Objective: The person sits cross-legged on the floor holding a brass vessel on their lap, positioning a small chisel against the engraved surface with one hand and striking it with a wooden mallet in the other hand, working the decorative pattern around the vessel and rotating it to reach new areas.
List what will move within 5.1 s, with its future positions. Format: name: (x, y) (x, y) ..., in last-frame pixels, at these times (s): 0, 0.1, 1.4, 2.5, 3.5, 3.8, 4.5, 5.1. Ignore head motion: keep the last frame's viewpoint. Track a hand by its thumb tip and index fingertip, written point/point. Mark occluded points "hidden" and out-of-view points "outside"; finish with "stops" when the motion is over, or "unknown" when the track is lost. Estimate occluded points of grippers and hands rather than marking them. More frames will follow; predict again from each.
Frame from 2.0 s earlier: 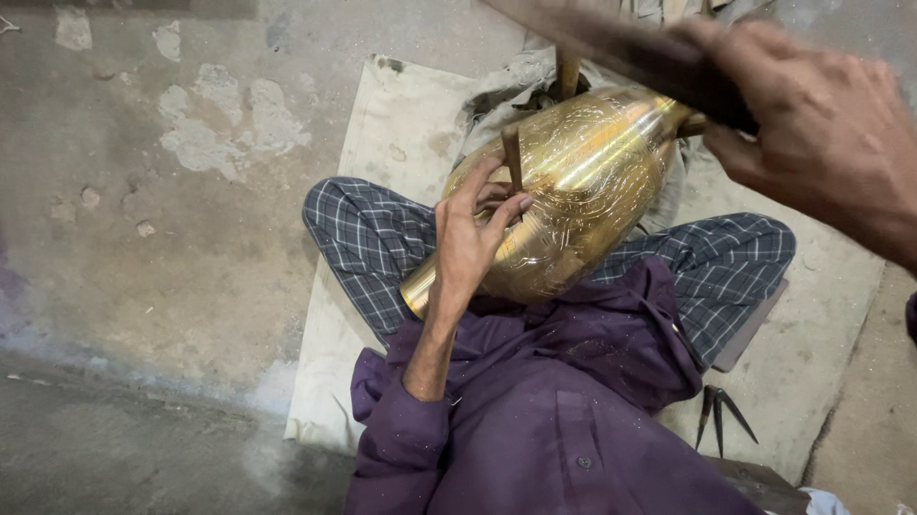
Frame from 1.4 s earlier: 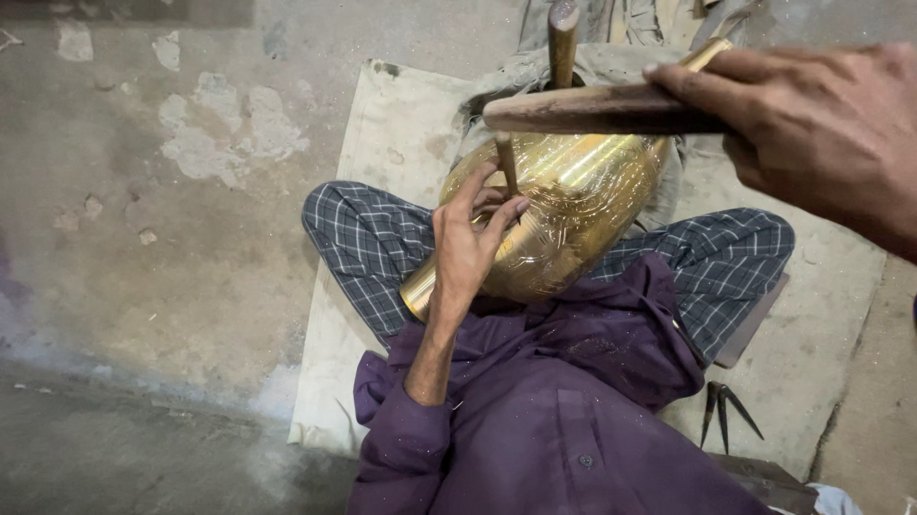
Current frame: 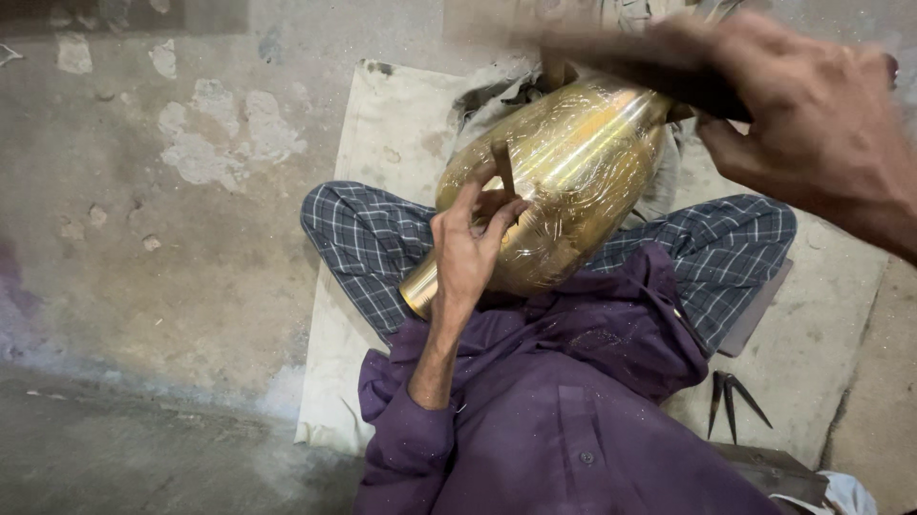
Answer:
small chisel: (504, 169) (506, 171) (507, 184) (508, 191) (522, 200) (538, 207) (405, 168) (416, 140)
wooden mallet stick: (630, 60) (656, 59) (668, 79) (618, 148) (701, 140) (652, 174) (676, 172) (612, 271)
left hand: (515, 202)/(498, 163) (514, 204)/(499, 167) (513, 215)/(501, 178) (509, 223)/(496, 180) (510, 233)/(509, 187) (517, 232)/(525, 191) (439, 188)/(405, 157) (436, 146)/(411, 128)
right hand: (709, 104)/(664, 27) (714, 120)/(659, 77) (713, 135)/(696, 61) (738, 158)/(695, 110) (730, 189)/(706, 128) (754, 201)/(731, 158) (707, 242)/(702, 191) (601, 326)/(595, 254)

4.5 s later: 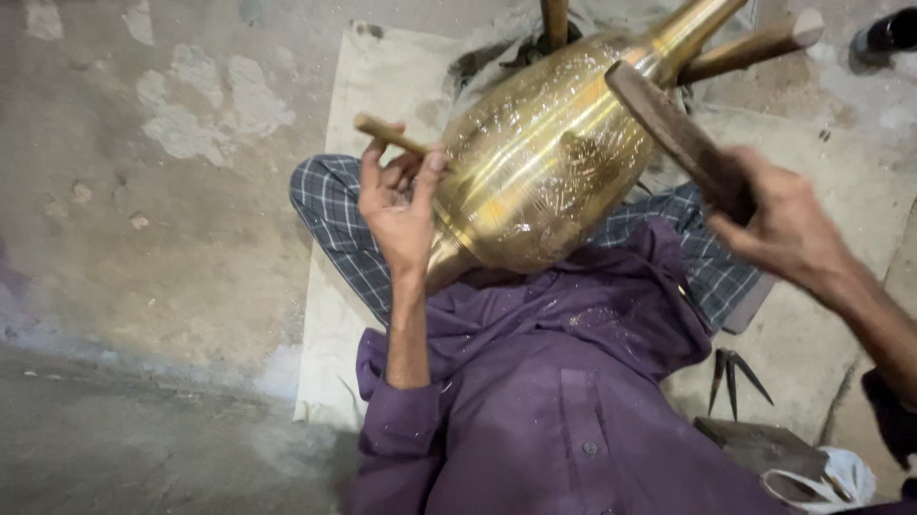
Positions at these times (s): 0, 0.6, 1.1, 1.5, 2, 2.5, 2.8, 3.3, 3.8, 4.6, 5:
small chisel: (398, 140) (411, 111) (397, 107) (403, 152) (479, 138) (495, 129) (494, 130) (490, 135) (482, 142) (480, 154) (480, 154)
wooden mallet stick: (685, 143) (615, 248) (599, 248) (671, 204) (717, 133) (660, 119) (638, 59) (616, 58) (584, 48) (520, 42) (559, 42)
left hand: (434, 162)/(399, 129) (432, 118)/(406, 98) (424, 117)/(394, 96) (436, 170)/(399, 140) (499, 170)/(459, 117) (509, 163)/(488, 118) (509, 167)/(490, 123) (507, 168)/(482, 123) (502, 173)/(473, 134) (504, 174)/(476, 153) (502, 177)/(475, 150)
right hand: (715, 217)/(712, 163) (603, 304)/(598, 231) (581, 302)/(576, 245) (646, 264)/(653, 209) (708, 217)/(737, 125) (722, 166)/(704, 91) (740, 102)/(698, 24) (736, 57)/outside (693, 44)/outside (669, 51)/outside (698, 63)/outside

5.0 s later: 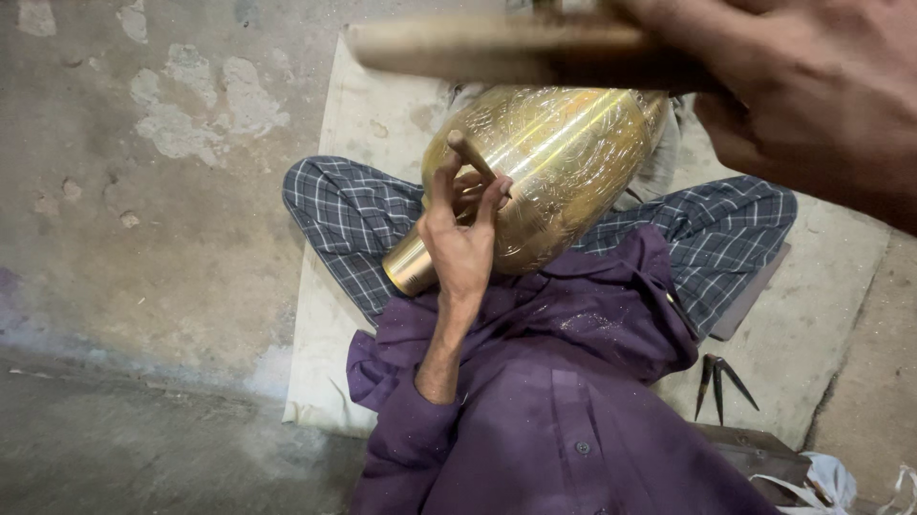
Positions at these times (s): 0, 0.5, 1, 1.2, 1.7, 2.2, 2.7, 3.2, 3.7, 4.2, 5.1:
small chisel: (474, 159) (491, 147) (514, 145) (505, 149) (505, 158) (498, 164) (480, 156) (493, 150) (492, 160) (481, 177) hidden
wooden mallet stick: (552, 51) (616, 71) (634, 100) (626, 78) (632, 110) (619, 114) (645, 82) (630, 88) (607, 98) (582, 115) (539, 153)
left hand: (495, 182)/(469, 154) (502, 179)/(484, 136) (504, 182)/(504, 136) (507, 184)/(497, 144) (504, 189)/(495, 146) (510, 193)/(491, 156) (501, 184)/(476, 151) (508, 180)/(488, 142) (505, 183)/(482, 142) (501, 195)/(475, 170) (497, 203)/(471, 188)
right hand: (688, 76)/(621, 12) (727, 79)/(666, 8) (743, 113)/(696, 30) (742, 118)/(692, 37) (739, 114)/(677, 55) (748, 107)/(671, 61) (758, 122)/(703, 39) (737, 109)/(689, 51) (711, 71)/(642, 40) (682, 79)/(610, 46) (606, 134)/(531, 88)

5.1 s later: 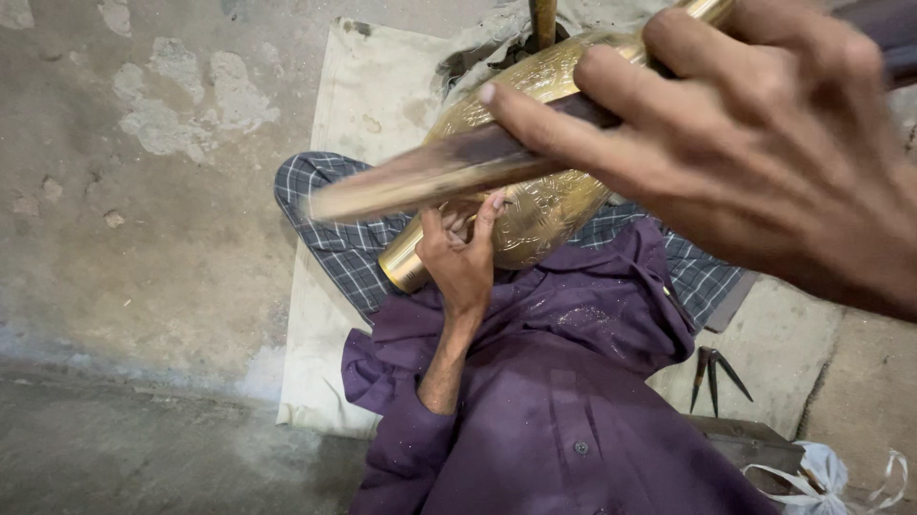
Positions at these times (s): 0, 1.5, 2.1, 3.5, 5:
wooden mallet stick: (537, 143) (681, 57) (633, 96) (630, 74) (582, 181)
left hand: (491, 199)/(465, 184) (499, 185)/(494, 136) (501, 184)/(500, 139) (505, 195)/(487, 152) (490, 226)/(469, 211)
right hand: (604, 123)/(529, 76) (741, 118)/(711, 29) (739, 109)/(685, 48) (740, 109)/(680, 28) (656, 184)/(560, 157)

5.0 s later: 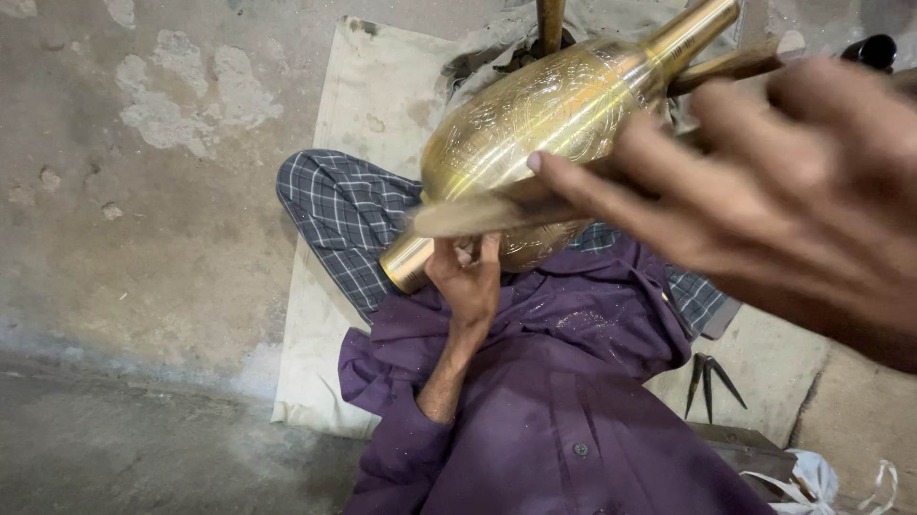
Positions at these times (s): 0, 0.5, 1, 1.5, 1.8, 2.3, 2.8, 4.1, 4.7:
small chisel: hidden hidden hidden hidden hidden (487, 181) (527, 171) (498, 161) (512, 168)
wooden mallet stick: (587, 186) (602, 203) (574, 193) (584, 181) (575, 160) (590, 137) (649, 138) (678, 177) (648, 141)
left hand: (491, 228)/(471, 212) (494, 236)/(469, 218) (486, 226)/(470, 214) (485, 230)/(461, 207) (499, 209)/(456, 180) (503, 199)/(495, 172) (513, 207)/(521, 159) (506, 192)/(494, 139) (507, 197)/(504, 151)
right hand: (660, 190)/(566, 161) (676, 215)/(562, 200) (672, 183)/(560, 177) (650, 178)/(552, 156) (663, 152)/(573, 116) (711, 131)/(634, 84) (734, 175)/(704, 104) (705, 225)/(706, 157) (742, 168)/(723, 113)

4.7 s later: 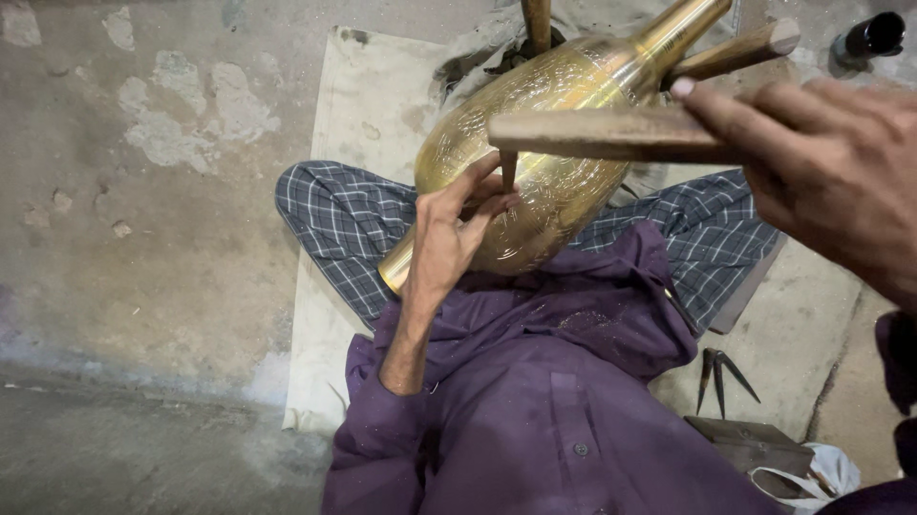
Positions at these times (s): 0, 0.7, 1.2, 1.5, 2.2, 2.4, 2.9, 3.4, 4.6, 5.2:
small chisel: (509, 169) (502, 161) (472, 203) (465, 212) (490, 191) (504, 186) (503, 182) (501, 190) (471, 207) (484, 197)
wooden mallet stick: (645, 136) (644, 131) (642, 146) (585, 160) (567, 149) (599, 142) (639, 135) (631, 135) (636, 163) (641, 149)
left hand: (504, 198)/(500, 153) (500, 196)/(494, 151) (494, 216)/(445, 178) (494, 218)/(468, 204) (497, 203)/(484, 173) (504, 212)/(494, 173) (504, 214)/(494, 170) (506, 217)/(494, 178) (484, 219)/(464, 191) (495, 216)/(469, 176)
right hand: (743, 159)/(720, 104) (743, 154)/(690, 97) (742, 192)/(713, 115) (688, 197)/(636, 136) (691, 158)/(630, 106) (730, 161)/(670, 97) (735, 178)/(697, 104) (738, 177)/(684, 116) (737, 179)/(686, 121) (745, 160)/(671, 125)

